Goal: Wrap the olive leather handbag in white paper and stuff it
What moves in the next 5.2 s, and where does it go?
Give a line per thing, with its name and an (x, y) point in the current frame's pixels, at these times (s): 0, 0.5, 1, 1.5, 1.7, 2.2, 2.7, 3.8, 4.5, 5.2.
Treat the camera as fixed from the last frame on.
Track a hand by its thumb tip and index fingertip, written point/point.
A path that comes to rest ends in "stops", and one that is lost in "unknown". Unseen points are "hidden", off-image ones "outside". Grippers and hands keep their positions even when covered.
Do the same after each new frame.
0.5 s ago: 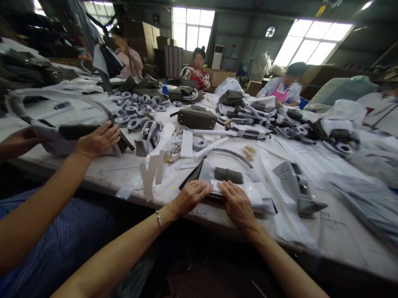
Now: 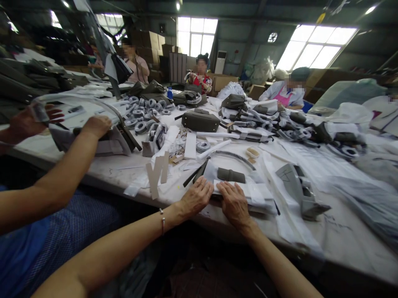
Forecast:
left hand: (208, 194)/(214, 186) (210, 189)/(213, 188) (212, 190)/(222, 183) (209, 191)/(222, 186) (209, 190)/(221, 186) (211, 192)/(223, 189) (210, 192)/(220, 187) (211, 194)/(217, 186) (211, 194)/(219, 187) (214, 194)/(219, 189)
right hand: (224, 195)/(216, 185) (218, 194)/(219, 180) (221, 193)/(216, 184) (253, 185)/(263, 177) (252, 185)/(264, 175) (251, 187)/(253, 180) (225, 193)/(227, 186) (224, 201)/(217, 185) (223, 199)/(218, 184) (248, 158)/(250, 154)

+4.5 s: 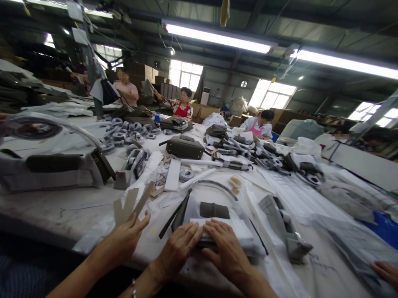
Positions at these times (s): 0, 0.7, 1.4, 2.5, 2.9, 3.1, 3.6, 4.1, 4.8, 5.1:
translucent white paper strip: hidden hidden hidden (138, 229) (139, 227) (158, 203) outside (207, 237) (201, 248) (194, 241)
left hand: (195, 242)/(204, 230) (198, 241)/(203, 232) (196, 240)/(204, 232) (186, 240)/(200, 231) (197, 244)/(203, 232) (197, 242)/(205, 235) (194, 241)/(205, 232) (194, 241)/(203, 231) (193, 239)/(203, 228) (185, 233)/(194, 220)
right hand: (208, 246)/(202, 226) (233, 188)/(234, 183) (195, 181)/(199, 183) (150, 223)/(144, 215) (143, 217)/(143, 221) (160, 193)/(158, 196) outside (207, 209)/(207, 215) (202, 181)/(206, 176) (233, 201)/(230, 207)

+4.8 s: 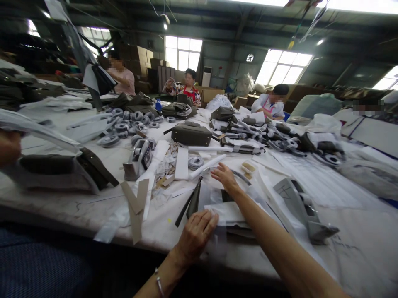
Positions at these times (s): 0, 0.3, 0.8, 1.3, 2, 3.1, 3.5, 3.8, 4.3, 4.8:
olive handbag wrapped in white paper: (229, 211) (231, 208) (230, 193) (214, 181) (237, 208) (241, 218) stops
translucent white paper strip: (219, 235) (212, 229) (197, 231) (177, 217) (208, 220) (216, 233) (215, 234) (215, 239) (220, 235) (216, 237)
left hand: (210, 227)/(219, 216) (201, 221)/(210, 209) (193, 214)/(193, 201) (190, 208)/(182, 196) (204, 225)/(212, 211) (212, 228)/(219, 218) (212, 228)/(218, 215) (216, 231)/(218, 211) (210, 229)/(220, 219) (207, 225)/(215, 209)
right hand: (214, 168)/(217, 162) (254, 189)/(249, 195) unknown

